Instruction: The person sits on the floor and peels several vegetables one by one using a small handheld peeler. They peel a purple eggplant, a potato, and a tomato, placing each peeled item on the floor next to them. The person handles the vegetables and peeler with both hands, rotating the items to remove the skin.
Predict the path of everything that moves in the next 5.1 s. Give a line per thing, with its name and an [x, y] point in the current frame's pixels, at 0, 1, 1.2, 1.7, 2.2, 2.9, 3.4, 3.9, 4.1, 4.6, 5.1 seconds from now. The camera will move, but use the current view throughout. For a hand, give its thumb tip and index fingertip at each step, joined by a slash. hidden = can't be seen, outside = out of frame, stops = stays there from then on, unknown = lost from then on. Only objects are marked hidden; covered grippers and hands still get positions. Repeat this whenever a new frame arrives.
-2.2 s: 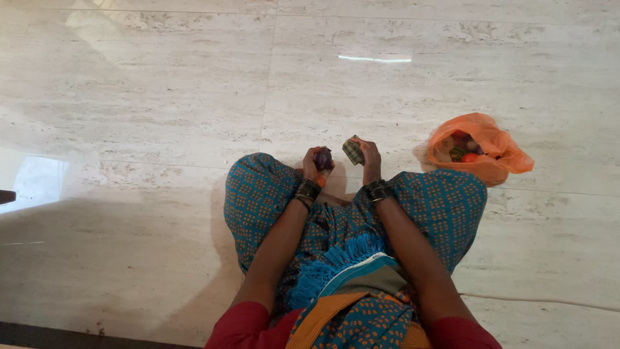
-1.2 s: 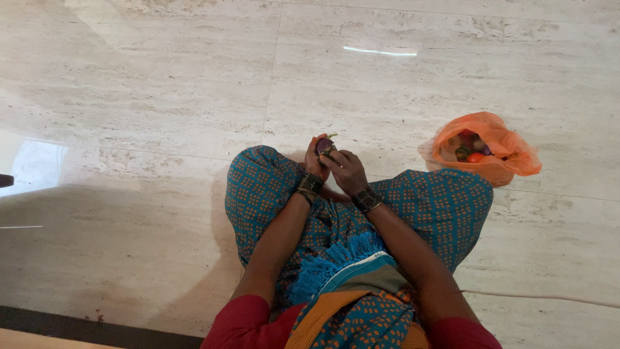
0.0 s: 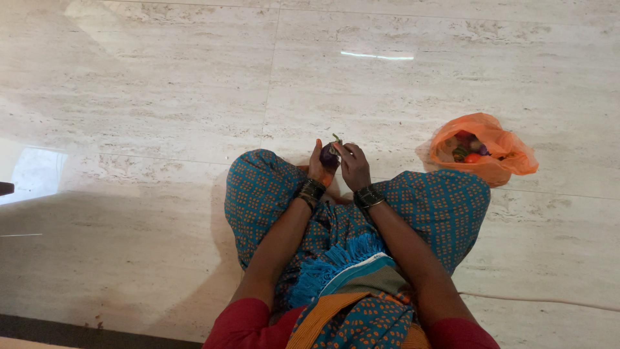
folded green checked cloth: [336, 148] [325, 150] [321, 153] [331, 148] [336, 145] [326, 154] [345, 144] [337, 143] [350, 142] [327, 157] [331, 151]
left hand: [316, 140]/[334, 142] [313, 141]/[327, 141] [311, 141]/[326, 140] [321, 141]/[332, 141] [317, 142]/[331, 140] [313, 142]/[331, 143] [324, 140]/[337, 145] [317, 137]/[330, 135] [327, 143]/[338, 140] [310, 138]/[323, 134] [320, 140]/[330, 138]
right hand: [344, 156]/[336, 142] [333, 163]/[325, 152] [330, 165]/[321, 155] [340, 158]/[333, 146] [342, 154]/[337, 141] [338, 164]/[329, 150] [350, 152]/[347, 140] [348, 154]/[343, 143] [354, 149]/[353, 137] [334, 166]/[323, 157] [339, 163]/[330, 152]

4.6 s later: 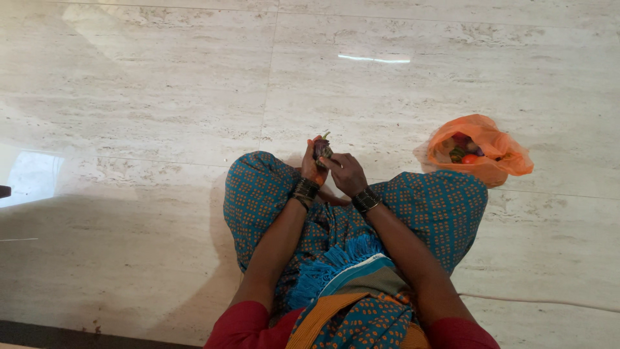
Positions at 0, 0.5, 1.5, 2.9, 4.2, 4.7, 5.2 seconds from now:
small purple eggplant: [321, 148] [328, 152] [324, 148] [337, 150] [322, 162] [334, 162] [327, 163]
folded green checked cloth: [325, 158] [329, 152] [325, 153] [346, 145] [326, 150] [343, 152] [328, 155]
left hand: [308, 140]/[321, 135] [318, 141]/[329, 140] [310, 141]/[325, 138] [327, 146]/[330, 141] [314, 146]/[309, 143] [327, 151]/[335, 145] [319, 150]/[327, 143]
right hand: [333, 167]/[321, 158] [337, 164]/[328, 152] [332, 165]/[321, 155] [350, 154]/[346, 138] [335, 160]/[327, 147] [346, 154]/[342, 144] [337, 161]/[328, 152]

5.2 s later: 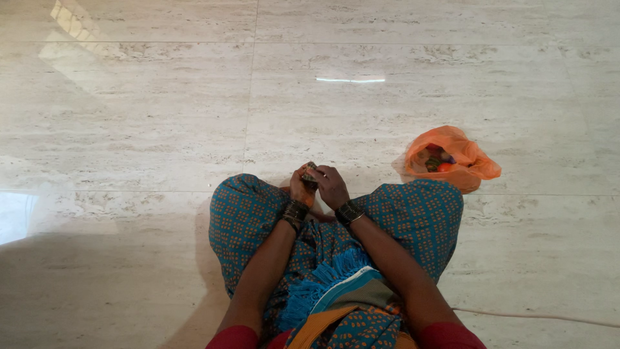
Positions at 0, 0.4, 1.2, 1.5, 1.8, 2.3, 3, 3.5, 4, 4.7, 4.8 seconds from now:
small purple eggplant: [310, 181] [313, 180] [318, 176] [308, 164] [313, 173] [305, 155] [263, 143] stops
folded green checked cloth: [310, 173] [313, 170] [321, 163] [308, 169] [317, 165] [361, 148] hidden hidden hidden hidden [337, 183]
left hand: [301, 169]/[309, 162] [305, 168]/[310, 159] [308, 168]/[318, 159] [299, 158]/[308, 152] [304, 164]/[313, 156] [306, 153]/[299, 145] [271, 150]/[265, 135] [276, 155]/[270, 134] [279, 153]/[261, 138] [316, 173]/[328, 171] [314, 172]/[325, 174]
right hand: [319, 178]/[310, 170] [325, 180]/[314, 166] [330, 171]/[321, 157] [316, 182]/[305, 174] [326, 174]/[318, 160] [370, 151]/[363, 139] [430, 158]/[438, 154] [422, 168]/[430, 158] [416, 159]/[436, 147] [329, 176]/[336, 172] [336, 169]/[337, 171]

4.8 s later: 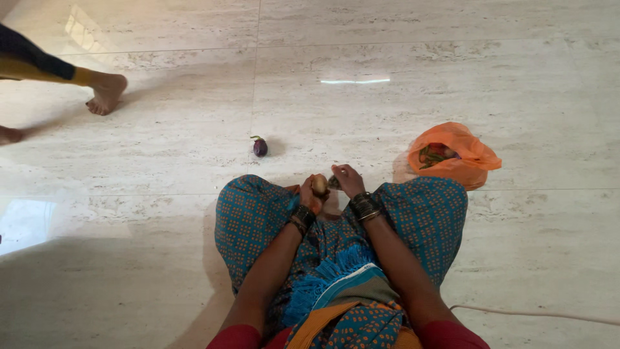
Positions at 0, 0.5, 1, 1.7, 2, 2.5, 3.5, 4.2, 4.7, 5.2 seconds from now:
folded green checked cloth: [334, 182] [314, 179] [313, 178] [311, 176] [321, 174] [320, 171] hidden hidden hidden [310, 175]
light brown potato: [320, 184] [313, 181] [315, 180] [311, 178] [316, 180] [316, 179] hidden [316, 177] [314, 175] [312, 173]
left hand: [311, 172]/[323, 174] [306, 167]/[321, 168] [303, 167]/[320, 167] [299, 163]/[316, 165] [304, 164]/[322, 167] [304, 163]/[321, 164] [299, 164]/[315, 164] [305, 163]/[321, 164] [297, 161]/[316, 162] [298, 165]/[318, 160]
right hand: [332, 168]/[334, 170] [319, 186]/[318, 172] [324, 178]/[318, 169] [320, 182]/[313, 171] [324, 176]/[319, 167] [323, 175]/[319, 166] [313, 185]/[307, 175] [318, 178]/[314, 168] [315, 184]/[308, 173] [318, 182]/[310, 172]

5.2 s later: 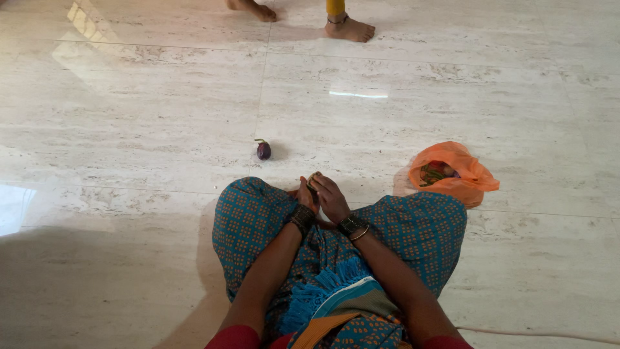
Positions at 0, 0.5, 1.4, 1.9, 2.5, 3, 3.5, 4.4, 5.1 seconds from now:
folded green checked cloth: [312, 184] [311, 184] hidden hidden hidden hidden [309, 181] [325, 178] [323, 179]
right hand: [319, 192]/[313, 182] [321, 191]/[315, 181] [325, 186]/[321, 176] [325, 190]/[318, 176] [327, 185]/[323, 174] [324, 188]/[318, 177] [318, 195]/[310, 183] [330, 184]/[326, 173] [329, 186]/[323, 174]

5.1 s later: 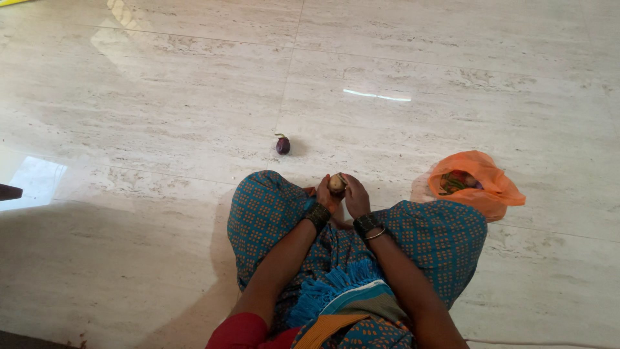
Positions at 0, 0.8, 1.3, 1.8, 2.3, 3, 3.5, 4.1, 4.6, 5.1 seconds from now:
folded green checked cloth: [343, 179] hidden hidden [343, 187] [342, 179] [312, 186] [335, 178] [337, 177] [344, 176] [333, 178]
right hand: [348, 186]/[344, 174] [334, 191]/[327, 180] [340, 189]/[336, 176] [347, 186]/[343, 178] [348, 184]/[344, 175] [327, 202]/[314, 193] [344, 184]/[340, 175] [342, 185]/[338, 173] [348, 182]/[345, 172] [340, 187]/[335, 175]

